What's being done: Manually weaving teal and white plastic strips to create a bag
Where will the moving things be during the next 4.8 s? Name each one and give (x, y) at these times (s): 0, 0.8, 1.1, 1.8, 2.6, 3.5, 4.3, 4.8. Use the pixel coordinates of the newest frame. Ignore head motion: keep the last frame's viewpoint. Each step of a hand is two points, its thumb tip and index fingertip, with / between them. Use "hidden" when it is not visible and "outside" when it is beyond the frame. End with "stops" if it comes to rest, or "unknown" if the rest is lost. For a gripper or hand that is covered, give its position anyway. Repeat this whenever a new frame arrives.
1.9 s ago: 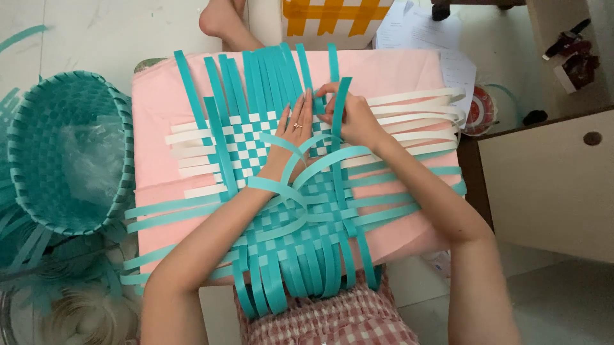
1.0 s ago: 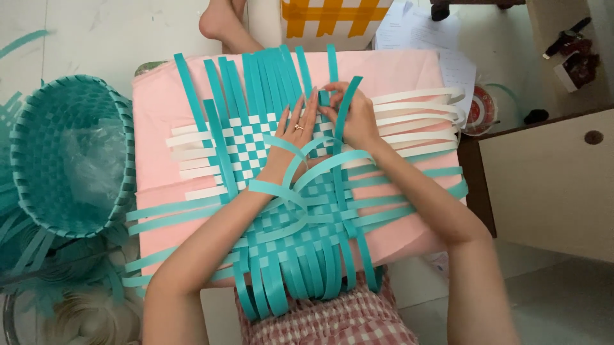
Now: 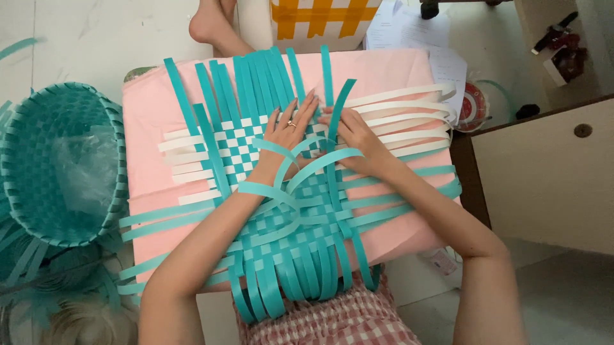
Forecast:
left hand: (308, 117)/(327, 97) (329, 156)/(325, 105) (330, 153)/(326, 106) (329, 165)/(322, 107) (318, 134)/(332, 105) (332, 120)/(345, 81) (314, 108)/(338, 83) (332, 118)/(350, 95)
right hand: (319, 153)/(318, 120) (338, 179)/(318, 158) (330, 161)/(319, 141) (330, 156)/(320, 143) (328, 150)/(319, 144) (342, 129)/(337, 107) (345, 131)/(341, 105) (344, 132)/(338, 109)

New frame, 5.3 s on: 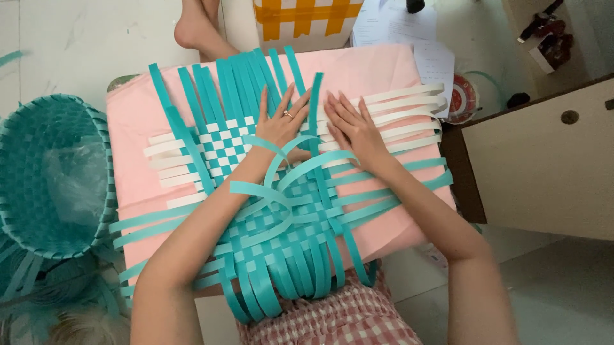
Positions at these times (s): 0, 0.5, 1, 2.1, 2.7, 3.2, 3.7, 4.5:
left hand: (310, 153)/(308, 107) (323, 143)/(312, 91) (289, 117)/(313, 90) (316, 125)/(326, 96) (314, 132)/(318, 96) (301, 112)/(311, 83) (210, 161)/(211, 123) (235, 184)/(229, 156)
right hand: (327, 126)/(320, 104) (329, 127)/(320, 104) (317, 163)/(301, 149) (337, 145)/(325, 130) (320, 134)/(320, 102) (317, 134)/(321, 101) (321, 132)/(321, 102) (324, 132)/(325, 98)

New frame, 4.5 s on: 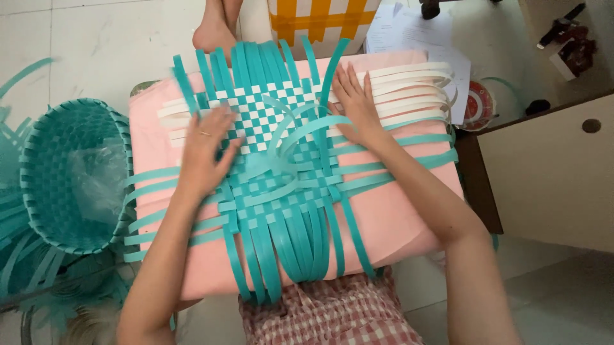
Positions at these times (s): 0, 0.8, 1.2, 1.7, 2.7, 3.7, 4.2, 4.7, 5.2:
left hand: (241, 143)/(237, 114) (285, 194)/(286, 135) (286, 189)/(277, 125) (287, 187)/(285, 130) (284, 182)/(281, 125) (290, 187)/(283, 111) (293, 179)/(279, 113) (292, 187)/(278, 109) (295, 186)/(273, 106)
right hand: (330, 106)/(330, 72) (334, 115)/(313, 86) (297, 166)/(294, 135) (290, 168)/(280, 128) (282, 152)/(289, 113) (276, 149)/(276, 112) (278, 156)/(286, 99) (277, 145)/(288, 94) (279, 149)/(287, 107)

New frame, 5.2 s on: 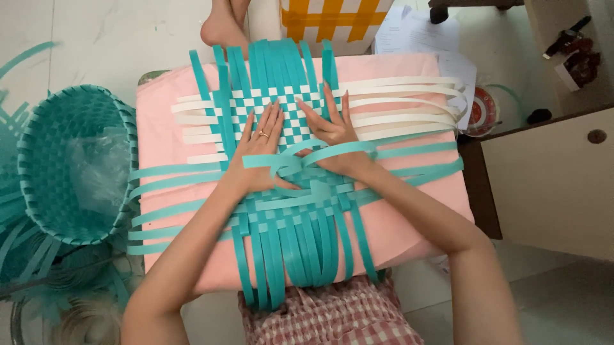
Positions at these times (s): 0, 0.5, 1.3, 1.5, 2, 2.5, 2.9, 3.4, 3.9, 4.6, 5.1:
left hand: (305, 193)/(286, 110) (305, 180)/(286, 107) (308, 193)/(295, 107) (310, 190)/(297, 101) (308, 190)/(299, 104) (312, 190)/(288, 94) (314, 168)/(291, 91) (309, 177)/(305, 98) (319, 171)/(308, 88) (320, 171)/(311, 91) (319, 162)/(311, 90)
right hand: (291, 155)/(301, 112) (289, 144)/(294, 101) (292, 135)/(301, 97) (294, 136)/(300, 106) (295, 139)/(309, 80) (288, 144)/(287, 91) (289, 142)/(289, 98) (286, 130)/(298, 75) (299, 117)/(302, 94) (334, 147)/(327, 125) (330, 144)/(322, 136)

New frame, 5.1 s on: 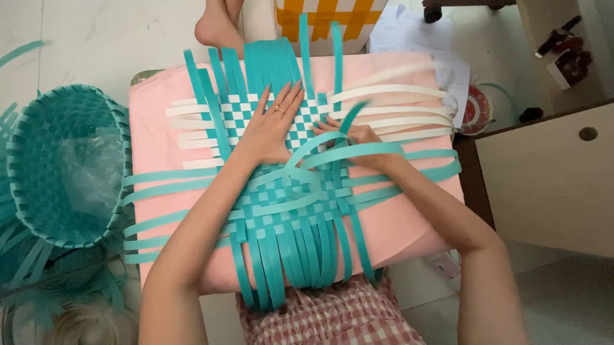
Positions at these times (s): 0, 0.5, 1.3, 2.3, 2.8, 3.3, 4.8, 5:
left hand: (315, 161)/(306, 89) (321, 102)/(336, 81) (319, 104)/(328, 90) (323, 103)/(330, 92) (322, 106)/(346, 93) (346, 142)/(341, 93) (287, 114)/(296, 73) (197, 111)/(180, 75)
right hand: (325, 143)/(317, 135) (324, 144)/(315, 136) (340, 138)/(328, 132) (356, 94)/(362, 96) (354, 95)/(357, 92) (355, 94)/(360, 91) (399, 71)/(397, 71) (389, 100)/(388, 100)

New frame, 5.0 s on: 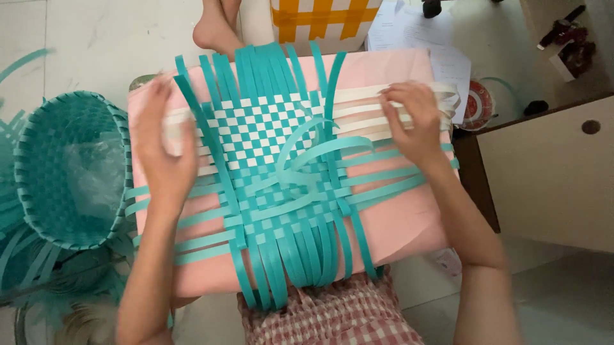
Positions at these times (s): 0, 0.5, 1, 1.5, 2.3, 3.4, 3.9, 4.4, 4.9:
teal and white woven strip panel: (280, 168) (277, 170) (278, 167) (281, 168) (274, 162) (280, 165) (282, 165) (280, 176) (287, 202)
left hand: (189, 116)/(169, 81) (211, 148)/(201, 151) (211, 146)/(182, 138) (199, 142)/(151, 117) (262, 173)/(262, 141) (182, 102)/(151, 84) (197, 68)/(187, 107) (185, 144)/(199, 113) (151, 237)/(206, 197)
right hand: (381, 99)/(380, 98) (346, 143)/(347, 136) (345, 151)/(351, 142) (349, 154)/(353, 138) (354, 145)/(346, 133) (349, 93)/(353, 80) (324, 78)/(334, 82) (343, 115)/(334, 87) (363, 157)/(349, 147)

